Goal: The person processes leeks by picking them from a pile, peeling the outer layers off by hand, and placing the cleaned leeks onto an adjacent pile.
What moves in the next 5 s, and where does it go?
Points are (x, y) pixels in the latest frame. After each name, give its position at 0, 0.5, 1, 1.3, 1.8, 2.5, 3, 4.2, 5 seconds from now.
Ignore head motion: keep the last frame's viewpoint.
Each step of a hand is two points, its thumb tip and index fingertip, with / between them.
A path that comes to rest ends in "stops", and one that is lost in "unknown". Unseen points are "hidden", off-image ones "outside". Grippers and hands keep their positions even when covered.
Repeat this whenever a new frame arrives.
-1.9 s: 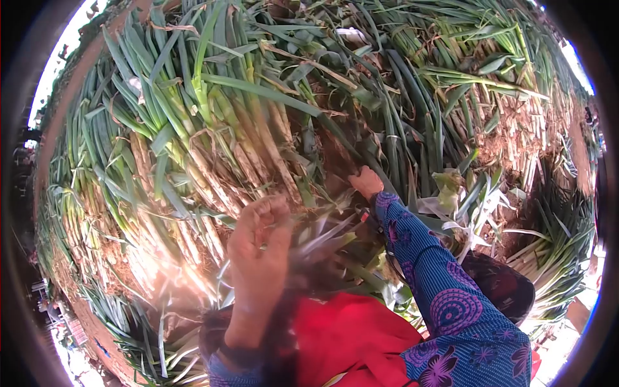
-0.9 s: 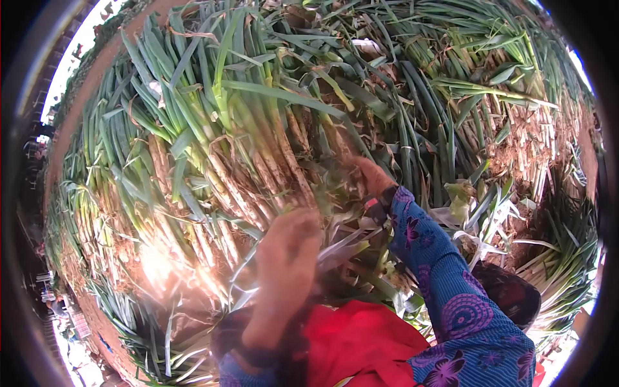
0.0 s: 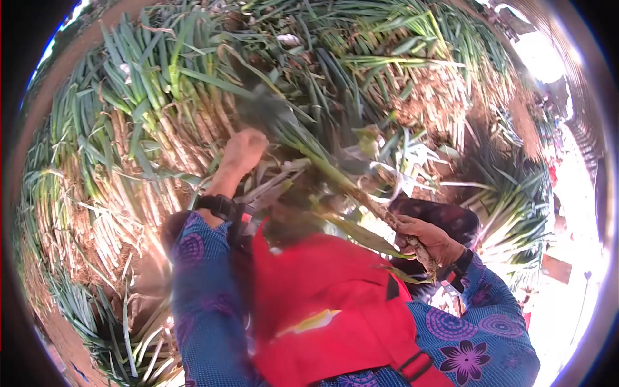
long leek with green leaves: (324, 166) (386, 191) (441, 152) (346, 84) (251, 122) (262, 127) (251, 134) (223, 119) (249, 109)
left hand: (264, 143)/(264, 142) (363, 166)/(369, 167) (439, 108)/(432, 105) (338, 51)/(335, 50) (267, 93)/(268, 88) (276, 92)/(283, 93) (267, 90)/(274, 100) (219, 75)/(232, 89) (238, 77)/(264, 81)
right hand: (399, 227)/(393, 227) (458, 290)/(442, 278) (450, 286)/(439, 268) (377, 212)/(366, 201) (285, 129)/(280, 128) (297, 128)/(283, 138) (275, 139)/(265, 153) (332, 171)/(330, 156) (285, 87)/(274, 81)

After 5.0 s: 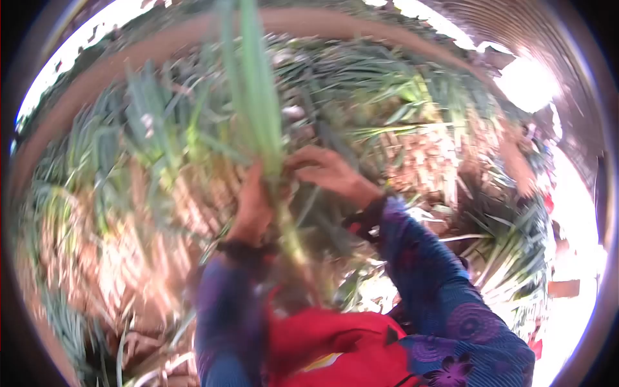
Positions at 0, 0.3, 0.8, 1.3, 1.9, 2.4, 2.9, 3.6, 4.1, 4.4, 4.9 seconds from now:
long leek with green leaves: (279, 193) (318, 187) (453, 153) (449, 203) (448, 214) (458, 213) (445, 206) (429, 205) (419, 202) (419, 203) (431, 201)
left hand: (261, 159)/(280, 163) (303, 176)/(312, 178) (293, 207)/(297, 222) (222, 212)/(231, 224) (286, 128)/(280, 120) (474, 219)/(475, 211) (420, 218)/(421, 207) (411, 225)/(410, 218) (407, 219)/(407, 213) (406, 222)/(411, 218) (343, 234)/(342, 226)
right hand: (298, 170)/(289, 163) (321, 172)/(301, 163) (481, 136)/(471, 132) (489, 194)/(484, 193) (466, 204)/(460, 203) (474, 202)/(467, 200) (468, 188)/(454, 180) (446, 179)/(434, 177) (432, 179)/(427, 178) (430, 179)/(425, 179) (453, 183)/(448, 184)

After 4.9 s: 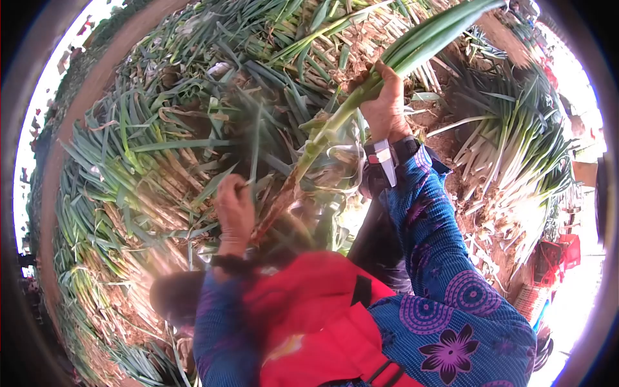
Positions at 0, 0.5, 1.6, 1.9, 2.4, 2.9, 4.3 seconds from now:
long leek with green leaves: (355, 100) (340, 106) (354, 109) (341, 110) (344, 111) (345, 114) (356, 104)
left hand: (252, 188)/(247, 181) (317, 144)/(317, 131) (251, 190)/(229, 166) (312, 162)/(312, 137) (319, 156)/(323, 149) (314, 178)/(321, 170) (269, 171)/(266, 171)
right hand: (378, 63)/(373, 67) (363, 65)/(360, 68) (380, 75)/(377, 75) (370, 67)/(366, 70) (369, 68)/(365, 72) (368, 74)/(364, 78) (406, 58)/(388, 57)

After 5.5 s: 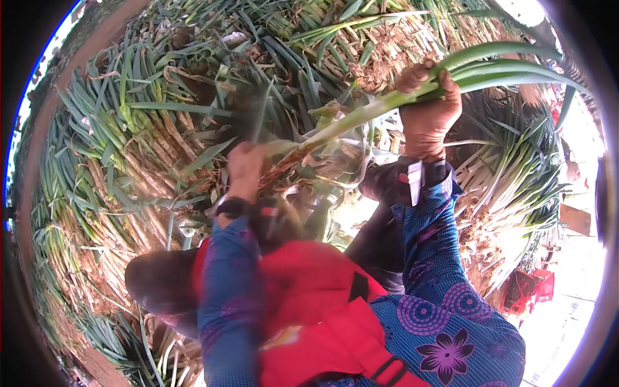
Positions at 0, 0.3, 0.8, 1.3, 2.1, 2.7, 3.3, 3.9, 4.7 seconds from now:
long leek with green leaves: (385, 104) (413, 103) (376, 98) (367, 100) (364, 108) (368, 104) (379, 110) (387, 116) (413, 103)
left hand: (261, 147)/(261, 150) (200, 181)/(200, 188) (340, 135)/(337, 123) (331, 133)/(331, 128) (317, 129)/(320, 132) (294, 163)/(285, 135) (319, 159)/(321, 149) (282, 184)/(285, 173) (221, 174)/(214, 156)
right hand: (451, 73)/(430, 64) (476, 86)/(461, 77) (420, 67)/(396, 62) (397, 66)/(382, 64) (411, 70)/(384, 66) (415, 65)/(401, 64) (418, 77)/(410, 82) (425, 90)/(419, 93) (468, 84)/(458, 83)

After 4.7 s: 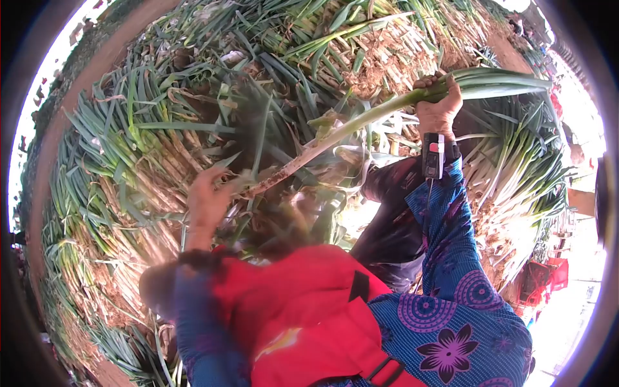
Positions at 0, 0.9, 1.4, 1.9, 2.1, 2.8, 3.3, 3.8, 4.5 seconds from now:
long leek with green leaves: (399, 103) (381, 110) (394, 97) (395, 103) (426, 100) (412, 98) (410, 99) (396, 79) (383, 95)
left hand: (227, 183)/(220, 168) (318, 178)/(315, 175) (305, 169)/(300, 171) (244, 188)/(238, 181) (210, 176)/(205, 174) (290, 173)/(284, 153) (290, 186)/(290, 174) (298, 196)/(298, 187) (233, 160)/(238, 169)
right hand: (448, 76)/(439, 77) (423, 77)/(413, 78) (432, 73)/(415, 68) (452, 75)/(437, 71) (473, 85)/(457, 78) (451, 84)/(442, 82) (455, 80)/(442, 71) (419, 50)/(411, 53) (423, 59)/(418, 63)

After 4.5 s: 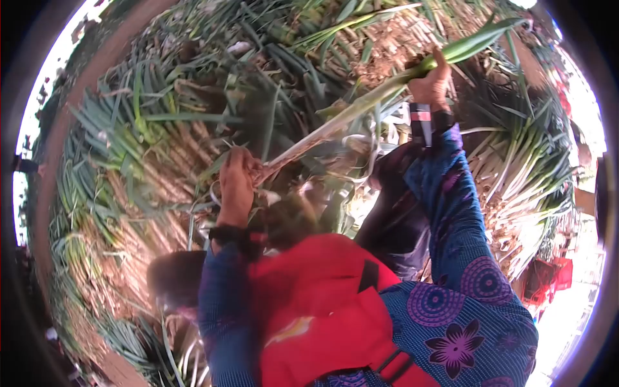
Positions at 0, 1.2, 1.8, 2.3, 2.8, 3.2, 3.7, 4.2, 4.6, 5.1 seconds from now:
long leek with green leaves: (392, 85) (383, 78) (362, 76) (336, 93) (337, 90) (347, 94) (357, 98) (395, 91) (386, 91) (402, 76)
left hand: (241, 150)/(246, 159) (331, 111)/(325, 104) (325, 117)/(320, 99) (315, 130)/(304, 114) (312, 131)/(300, 124) (309, 131)/(303, 125) (233, 142)/(233, 140) (268, 149)/(260, 135) (336, 139)/(334, 131) (348, 145)/(347, 133)
right hand: (432, 50)/(427, 54) (415, 50)/(408, 55) (388, 49)/(377, 52) (365, 46)/(353, 48) (361, 49)/(352, 52) (368, 52)/(364, 59) (391, 55)/(388, 63) (431, 58)/(421, 61) (405, 55)/(394, 58) (396, 50)/(389, 58)

